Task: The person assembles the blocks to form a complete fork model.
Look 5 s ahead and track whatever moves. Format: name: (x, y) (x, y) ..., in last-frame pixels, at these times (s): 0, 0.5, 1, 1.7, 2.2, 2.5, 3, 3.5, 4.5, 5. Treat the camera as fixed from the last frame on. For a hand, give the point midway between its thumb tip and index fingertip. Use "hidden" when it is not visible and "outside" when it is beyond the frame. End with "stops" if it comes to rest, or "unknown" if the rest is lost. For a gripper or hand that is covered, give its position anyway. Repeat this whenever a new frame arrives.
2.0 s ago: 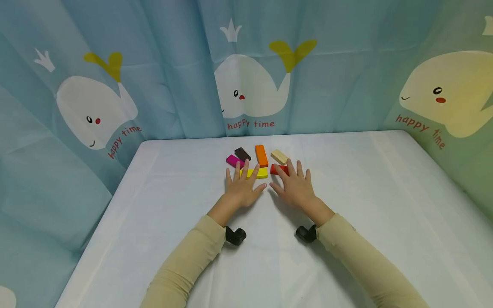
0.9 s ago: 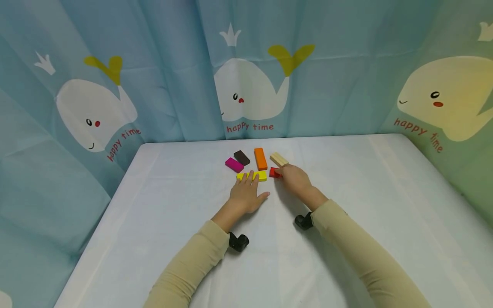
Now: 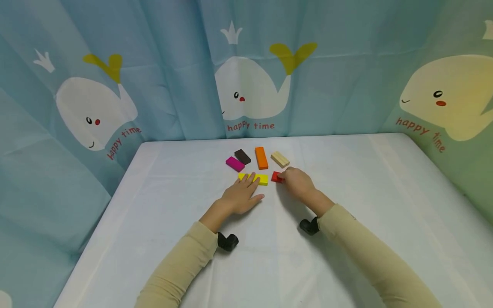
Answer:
red block: (280, 178) (281, 180) (281, 181) (281, 185) (282, 187) (282, 188) (282, 193) (283, 197) (283, 199) (283, 201)
right hand: (292, 180) (292, 183) (290, 180) (291, 185) (292, 187) (292, 188) (291, 192) (292, 197) stops

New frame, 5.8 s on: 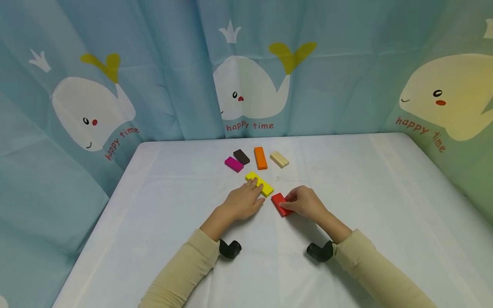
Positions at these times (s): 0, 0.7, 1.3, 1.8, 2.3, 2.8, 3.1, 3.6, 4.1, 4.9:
yellow block: (259, 184) (260, 185) (262, 187) (263, 187) (265, 187) (265, 188) (266, 188) (266, 191) hidden hidden
red block: (281, 204) (280, 209) (279, 210) (279, 211) (279, 212) (278, 215) (278, 216) (278, 217) (277, 220) (276, 221)
right hand: (293, 205) (292, 208) (291, 210) (291, 207) (292, 209) (291, 213) (291, 214) (291, 215) (290, 219) (289, 221)

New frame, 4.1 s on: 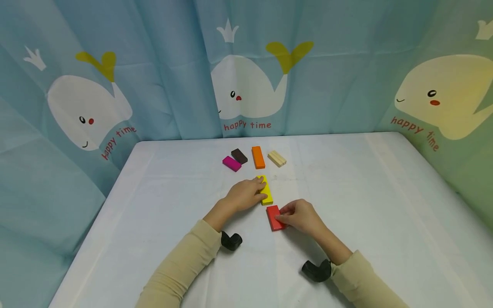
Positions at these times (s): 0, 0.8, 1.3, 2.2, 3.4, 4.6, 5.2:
right hand: (287, 217) (287, 220) (285, 222) (282, 222) (281, 223) (282, 188) (277, 175)

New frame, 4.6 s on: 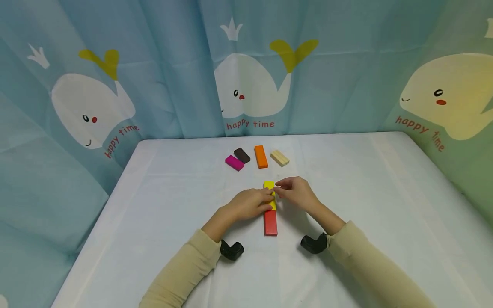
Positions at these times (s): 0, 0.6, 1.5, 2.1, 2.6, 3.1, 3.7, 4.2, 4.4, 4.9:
right hand: (285, 188) (280, 175) (277, 167) (272, 163) (270, 163) (270, 164) (273, 167) (273, 169) stops

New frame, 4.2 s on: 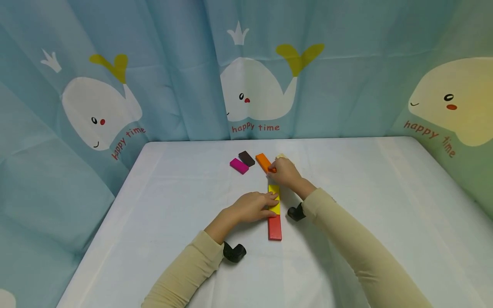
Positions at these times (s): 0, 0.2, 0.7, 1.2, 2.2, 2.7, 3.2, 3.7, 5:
orange block: (265, 163) (265, 164) (266, 166) (268, 169) (268, 172) (267, 172) (268, 173) (270, 174) (272, 177)
right hand: (278, 172) (278, 173) (280, 174) (282, 177) (285, 179) (286, 179) (288, 179) stops

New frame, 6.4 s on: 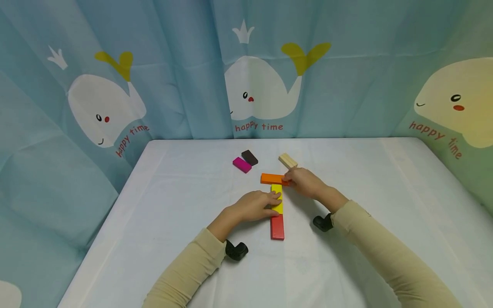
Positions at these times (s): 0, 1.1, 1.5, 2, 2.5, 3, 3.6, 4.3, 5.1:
right hand: (296, 183) (296, 185) (293, 186) (294, 181) (301, 170) (300, 167) (300, 168) (302, 170) (304, 171)

